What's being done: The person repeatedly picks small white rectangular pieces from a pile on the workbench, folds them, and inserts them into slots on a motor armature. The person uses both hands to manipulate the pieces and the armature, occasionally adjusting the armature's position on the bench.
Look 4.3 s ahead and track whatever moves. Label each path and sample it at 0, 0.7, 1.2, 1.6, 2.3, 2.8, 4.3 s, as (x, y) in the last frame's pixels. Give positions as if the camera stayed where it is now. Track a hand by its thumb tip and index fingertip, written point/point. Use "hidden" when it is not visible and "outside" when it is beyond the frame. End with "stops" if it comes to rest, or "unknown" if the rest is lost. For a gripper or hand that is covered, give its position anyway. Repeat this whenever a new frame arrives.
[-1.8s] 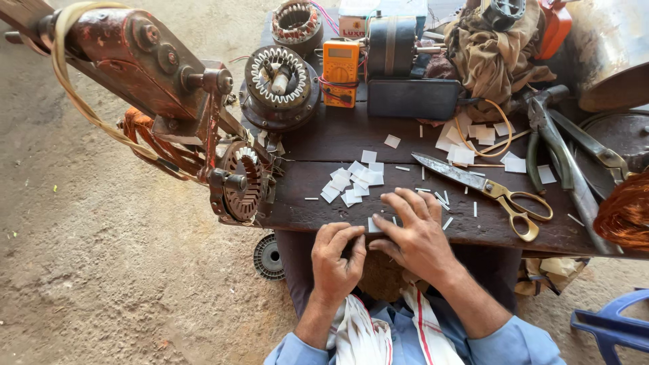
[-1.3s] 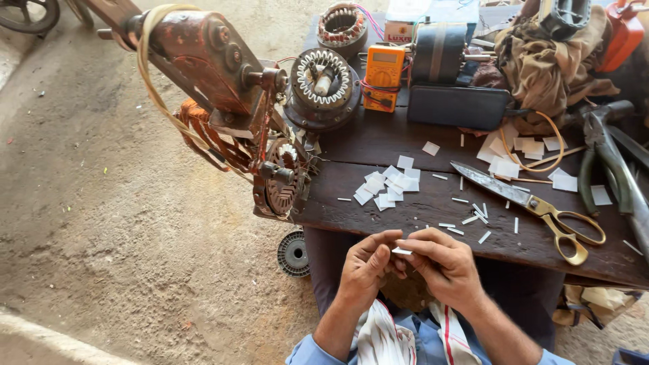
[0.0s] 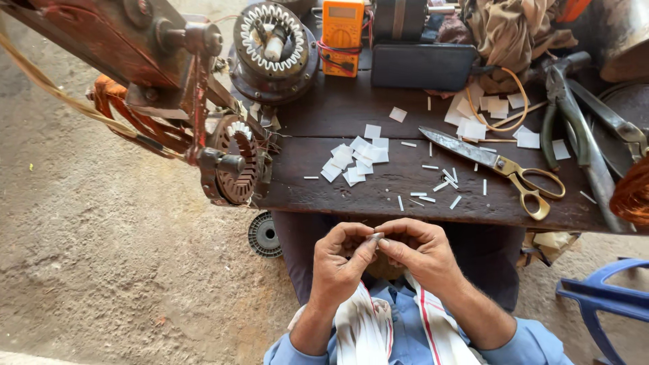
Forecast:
small white insulation paper piece: (377, 236) (383, 241) (388, 243) (392, 243) (410, 265) (404, 241) (381, 251)
left hand: (374, 243)/(374, 235) (384, 246)/(382, 240) (389, 248)/(386, 235) (392, 246)/(389, 237) (410, 270)/(405, 267) (397, 245)/(393, 245) (380, 261)/(377, 264)
right hand: (387, 245)/(378, 232) (396, 244)/(387, 237) (398, 247)/(394, 237) (400, 247)/(396, 238) (417, 267)/(420, 260) (435, 239)/(432, 234) (403, 245)/(403, 238)

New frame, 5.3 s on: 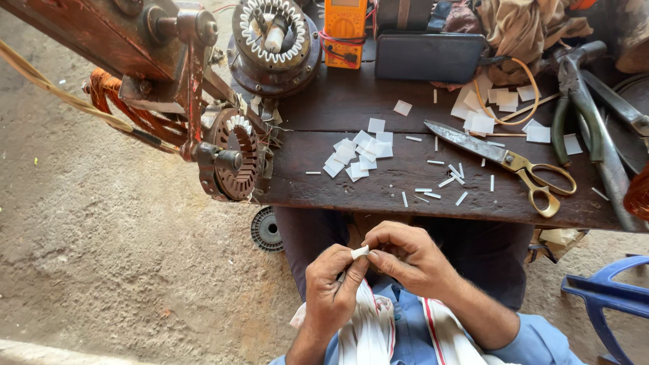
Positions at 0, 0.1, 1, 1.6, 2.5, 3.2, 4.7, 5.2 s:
small white insulation paper piece: (360, 251) (359, 254) (302, 259) (245, 233) hidden hidden hidden hidden
left hand: (366, 258)/(366, 256) (366, 261)/(364, 259) (296, 259)/(294, 257) (245, 229)/(244, 228) (201, 146)/(204, 132) (198, 140)/(209, 134) (199, 138)/(206, 132) (215, 142)/(213, 134)
right hand: (373, 256)/(369, 252) (370, 255)/(367, 252) (309, 257)/(303, 253) (253, 244)/(237, 230) (249, 157)/(227, 137) (249, 160)/(231, 133) (247, 176)/(227, 143) (254, 178)/(232, 146)

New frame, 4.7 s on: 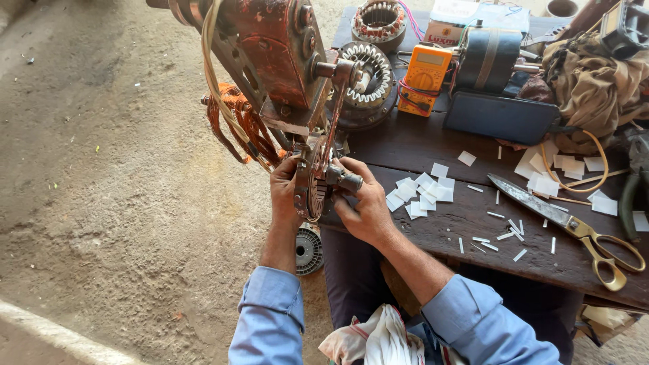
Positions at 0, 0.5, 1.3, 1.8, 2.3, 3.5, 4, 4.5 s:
small white insulation paper piece: (416, 210) (416, 210) (416, 210) (421, 213) (427, 217) (448, 253) (451, 268) (445, 280)
left hand: (310, 158)/(315, 154) (321, 163)/(318, 157) (323, 163)/(321, 160) (295, 196)/(292, 187) (407, 247)/(407, 236) (456, 259)/(453, 254) (462, 275)/(463, 270) (450, 284)/(456, 282)
right hand: (338, 197)/(330, 166) (342, 200)/(331, 169) (341, 184)/(340, 160) (414, 203)/(417, 186) (437, 227)/(438, 211) (471, 268)/(464, 244) (465, 281)/(457, 267) (469, 286)/(453, 274)

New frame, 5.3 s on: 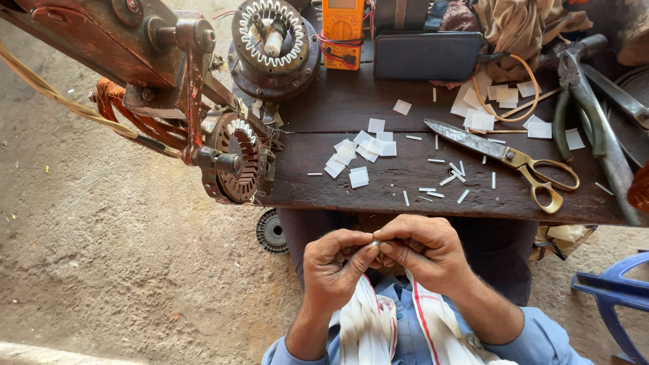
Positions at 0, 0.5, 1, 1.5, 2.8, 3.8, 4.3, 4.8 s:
small white insulation paper piece: (375, 243) (374, 245) (375, 256) (372, 265) (357, 253) (336, 268) (282, 250) (245, 174)
left hand: (372, 251)/(370, 238) (374, 251)/(370, 243) (374, 257)/(369, 256) (362, 258)/(365, 261) (351, 261)/(351, 250) (327, 269)/(328, 266) (282, 244)/(278, 245) (200, 226)/(199, 220)
right hand: (385, 248)/(377, 237) (383, 248)/(378, 242) (384, 252)/(382, 246) (383, 257)/(371, 247) (393, 242)/(382, 229) (345, 270)/(341, 264) (291, 262)/(279, 242) (254, 178)/(256, 168)

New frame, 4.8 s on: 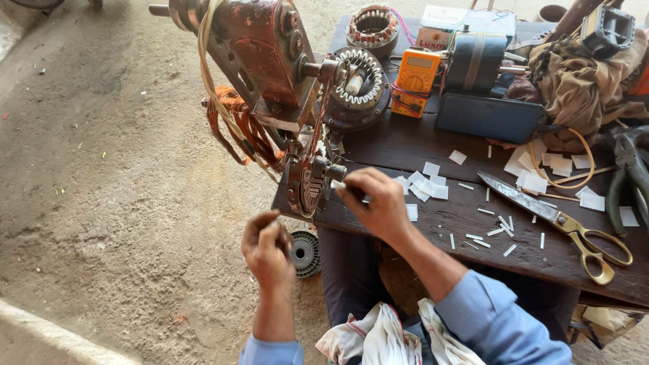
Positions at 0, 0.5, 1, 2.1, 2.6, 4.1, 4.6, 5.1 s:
small white insulation paper piece: (411, 212) (411, 212) (411, 212) (411, 212) (411, 212) (411, 254) (419, 257) (420, 269)
left hand: (279, 224)/(280, 218) (303, 167)/(310, 164) (310, 169)/(314, 166) (313, 166)/(315, 161) (320, 164)/(323, 162) (411, 248)/(420, 240) (435, 260)/(436, 253) (439, 269)/(441, 262)
right hand: (340, 191)/(344, 182) (329, 178)/(324, 169) (322, 175)/(327, 166) (336, 197)/(326, 166) (341, 204)/(336, 167) (435, 263)/(440, 254) (444, 260)/(435, 253) (445, 270)/(436, 259)

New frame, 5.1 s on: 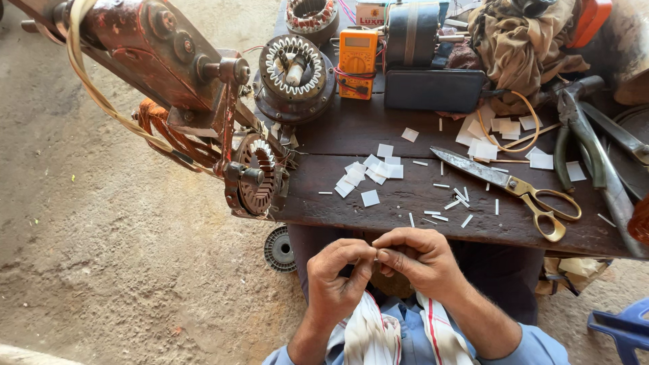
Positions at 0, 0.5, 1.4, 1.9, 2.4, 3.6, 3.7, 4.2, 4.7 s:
small white insulation paper piece: (376, 254) (380, 256) (397, 267) (396, 290) (386, 276) (356, 261) (354, 269) (333, 269) (291, 255)
left hand: (373, 257)/(372, 251) (379, 262)/(374, 250) (398, 263)/(395, 264) (394, 278)/(395, 278) (389, 284)/(385, 276) (353, 268)/(352, 262) (349, 274)/(351, 271) (324, 271)/(325, 268) (281, 251)/(278, 252)
right hand: (384, 257)/(376, 246) (388, 259)/(385, 249) (407, 265)/(409, 259) (409, 292)/(396, 276) (398, 282)/(389, 272) (365, 268)/(363, 264) (360, 272)/(359, 267) (341, 275)/(335, 269) (288, 268)/(278, 248)

